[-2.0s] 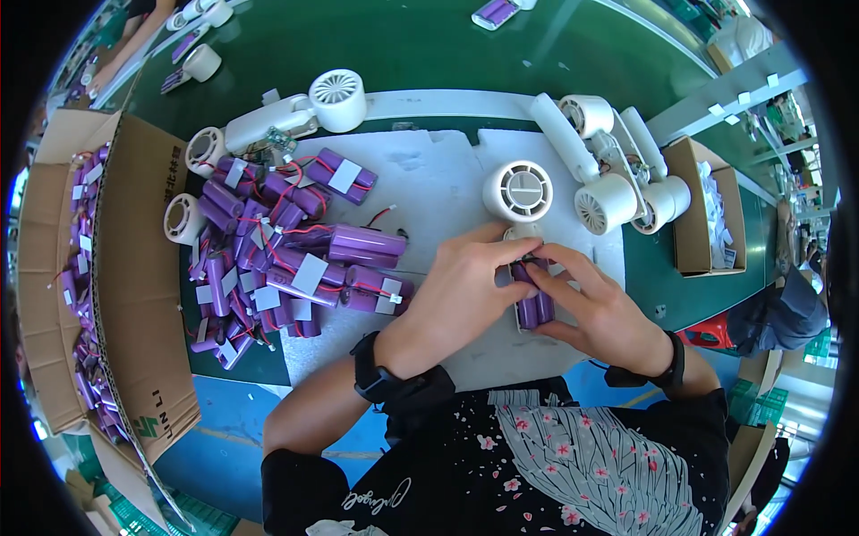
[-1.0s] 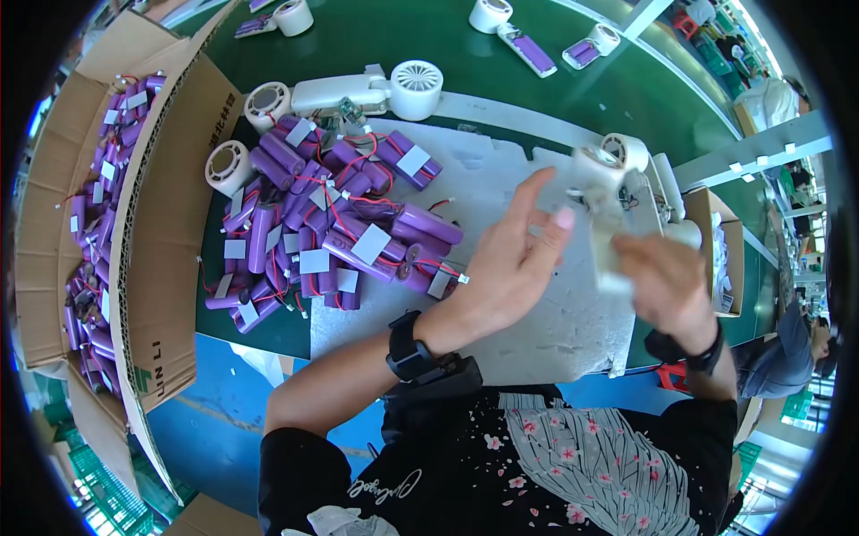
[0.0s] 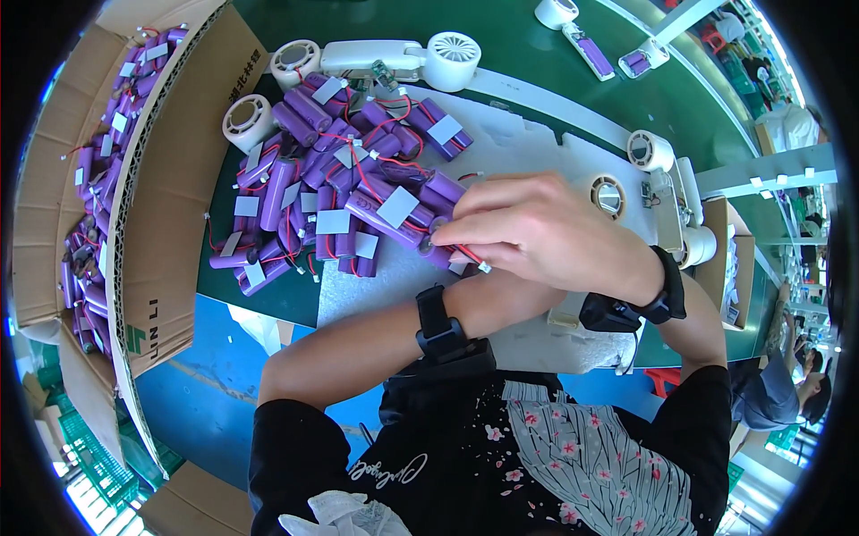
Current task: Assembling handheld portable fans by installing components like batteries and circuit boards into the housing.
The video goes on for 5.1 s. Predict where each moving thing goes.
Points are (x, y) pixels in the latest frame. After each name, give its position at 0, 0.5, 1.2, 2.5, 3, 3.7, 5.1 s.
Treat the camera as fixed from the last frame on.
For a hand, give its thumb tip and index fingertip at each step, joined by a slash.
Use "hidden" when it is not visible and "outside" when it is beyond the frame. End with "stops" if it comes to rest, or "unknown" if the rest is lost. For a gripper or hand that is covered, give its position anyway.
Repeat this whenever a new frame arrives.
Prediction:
white handheld fan with open handle: (601, 214) (582, 245) (584, 249) stops
purple battery pack: (450, 249) (700, 221) hidden hidden hidden hidden (611, 279)
small green circuit board: hidden (564, 255) (560, 256) (564, 262) (563, 258) (563, 253) (581, 250)
left hand: (567, 270)/(577, 251) (572, 268)/(601, 224) (558, 293)/(589, 225) (570, 291)/(579, 272) (568, 269)/(568, 262) (560, 277)/(575, 244) (555, 262)/(586, 231)
right hand: (476, 252)/(446, 241) (743, 201)/(711, 208) (572, 285)/(579, 271) (566, 290)/(583, 282) (576, 291)/(587, 274) (575, 285)/(581, 278) (577, 270)/(594, 236)

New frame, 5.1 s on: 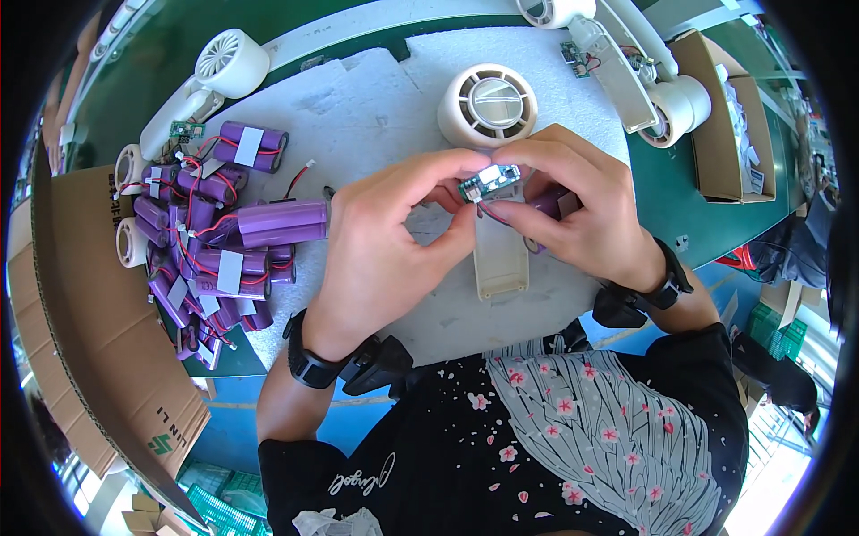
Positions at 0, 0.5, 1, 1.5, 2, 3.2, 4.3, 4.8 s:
small green circuit board: (489, 182) (503, 183) (504, 186) (501, 190) (496, 197) (486, 201) (498, 190) (496, 193)
left hand: (460, 211)/(482, 154) (468, 214)/(484, 176) (461, 212)/(484, 178) (485, 224)/(490, 166) (486, 225)/(490, 176) (476, 217)/(508, 179) (479, 215)/(506, 172) (479, 214)/(508, 172)
right hand: (497, 208)/(495, 158) (500, 208)/(496, 156) (500, 204)/(492, 163) (512, 194)/(511, 173) (512, 205)/(512, 184) (512, 193)/(516, 167) (584, 220)/(584, 210) (580, 225)/(581, 214)

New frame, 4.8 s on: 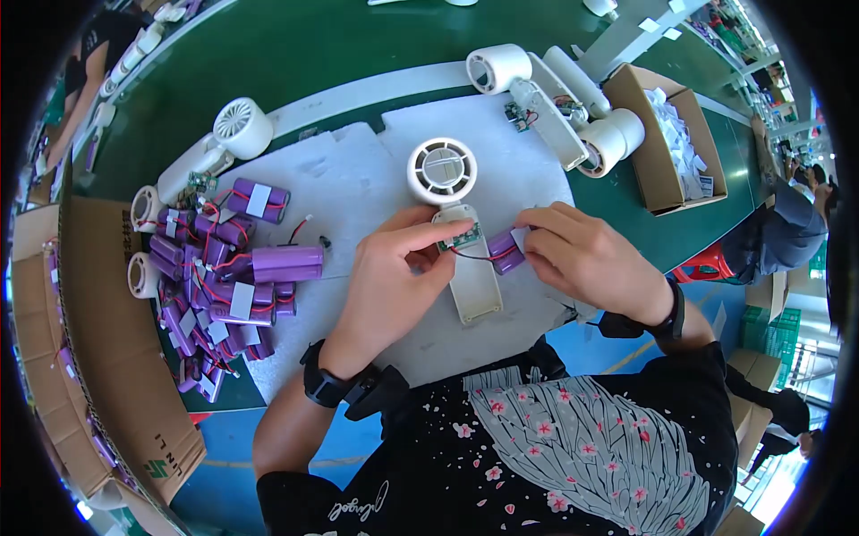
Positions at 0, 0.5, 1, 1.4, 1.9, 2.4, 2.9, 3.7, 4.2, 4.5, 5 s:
white handheld fan with open handle: (458, 225) (446, 226) (444, 221) (450, 220) (451, 217) (452, 217) (453, 218) (454, 217) (455, 223) (459, 224) (421, 114)
purple battery pack: (513, 247) (515, 242) (513, 259) (530, 274) (519, 286) (476, 285) (474, 278) (472, 274) (472, 282) (474, 277) (437, 155)
left hand: (448, 256)/(468, 219) (438, 255)/(456, 219) (435, 247)/(452, 211) (443, 252)/(456, 213) (445, 252)/(460, 213) (441, 246)/(458, 212) (442, 246)/(458, 213) (453, 278)/(457, 217) (458, 273)/(463, 217) (457, 275)/(462, 219) (427, 236)/(413, 184)
right hand: (537, 256)/(535, 247) (666, 146)/(671, 132) (512, 276)/(481, 238) (549, 313)/(487, 232) (545, 336)/(488, 243) (493, 314)/(465, 255) (498, 313)/(486, 280) (482, 307)/(465, 246) (462, 260)/(467, 240) (484, 282)/(471, 251) (457, 211)/(427, 155)

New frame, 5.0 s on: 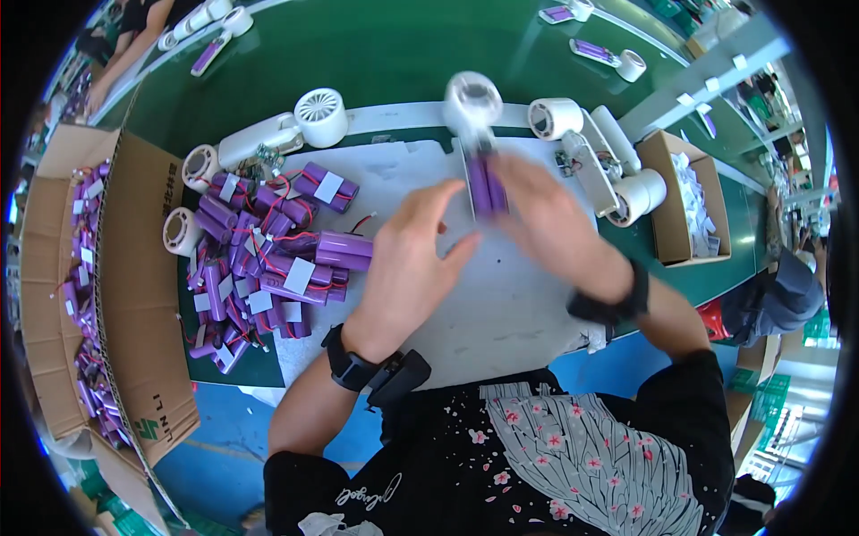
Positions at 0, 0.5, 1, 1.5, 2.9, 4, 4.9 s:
white handheld fan with open handle: (479, 145) (465, 15) (465, 15) (465, 15) hidden hidden hidden
white handheld fan with open handle: (578, 150) (578, 150) (578, 150) (580, 150) (519, 219) stops
purple battery pack: (487, 184) (473, 29) (473, 29) (473, 29) hidden hidden hidden
purple battery pack: (346, 251) (346, 251) (354, 246) (403, 198) (558, 230) (546, 248) (555, 233)
small green circuit board: (565, 163) (565, 163) (565, 163) (566, 162) (491, 235) (495, 245) hidden
left hand: (478, 249)/(476, 202) (425, 235)/(423, 206) (345, 265)/(359, 232) (397, 238)/(373, 170) (487, 250)/(496, 234) (484, 253)/(501, 239) (510, 240)/(505, 241)
right hand: (503, 233)/(491, 181) (609, 489)/(576, 526) (636, 467)/(606, 501) (584, 177)/(582, 147) (526, 239)/(521, 220) (520, 257)/(519, 249) (521, 248)/(517, 224)

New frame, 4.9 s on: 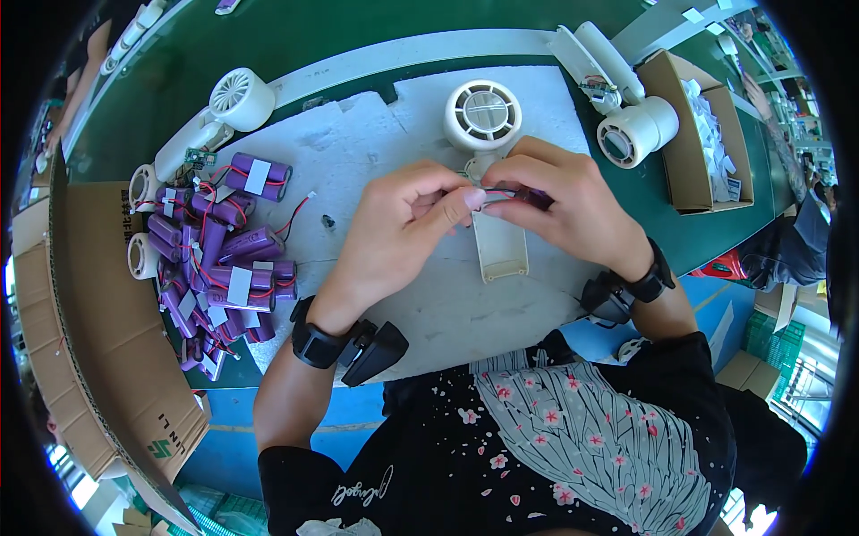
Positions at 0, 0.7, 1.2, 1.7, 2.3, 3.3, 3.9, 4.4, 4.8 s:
purple battery pack: (533, 198) (542, 200) hidden hidden hidden (532, 217) (535, 211) (537, 207) (538, 203)
small green circuit board: hidden (465, 191) (457, 178) (449, 199) (455, 194) (460, 193) (462, 188) (467, 183) (474, 180)
left hand: (479, 204)/(477, 202) (471, 207)/(477, 187) (469, 204)/(478, 188) (461, 221)/(470, 182) (460, 221)/(461, 178) (463, 216)/(468, 178) (462, 215)/(469, 172) (459, 212)/(475, 163) (464, 207)/(476, 160)
right hand: (498, 209)/(488, 181) (497, 201)/(491, 189) (495, 205)/(485, 191) (488, 215)/(477, 199) (492, 222)/(483, 208) (498, 216)/(489, 205) (493, 218)/(487, 205) (492, 215)/(489, 202) (488, 201)/(485, 161)

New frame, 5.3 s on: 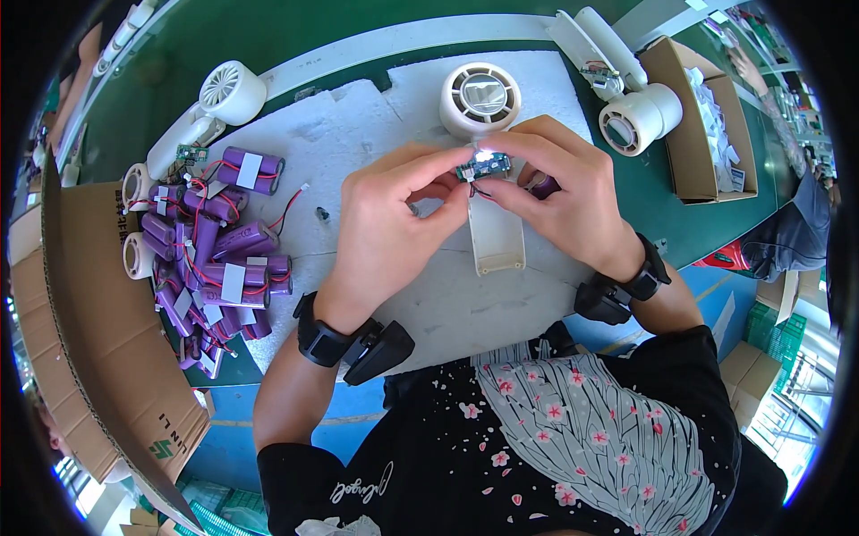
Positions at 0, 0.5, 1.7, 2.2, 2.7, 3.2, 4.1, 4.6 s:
white handheld fan with open handle: (489, 163) (489, 163) (486, 166) (483, 173) (487, 173) (488, 182) stops
purple battery pack: (540, 184) (537, 187) (545, 189) (540, 199) (543, 185) (555, 205) (550, 205) (547, 211)
small green circuit board: (483, 166) (490, 169) (484, 178) (481, 184) (486, 190) (492, 190) (492, 187) (493, 198)
left hand: (459, 190)/(471, 149) (462, 193)/(471, 160) (472, 202)/(482, 151) (470, 208)/(472, 165) (467, 191)/(489, 171) (470, 208)/(494, 179) (472, 196)/(487, 167) (462, 216)/(486, 186)
right hand: (487, 189)/(485, 144) (488, 188)/(479, 148) (500, 185)/(498, 165) (498, 191)/(492, 170) (498, 181)/(505, 155) (545, 230)/(540, 172) (564, 229)/(572, 214) (569, 235)/(572, 227)

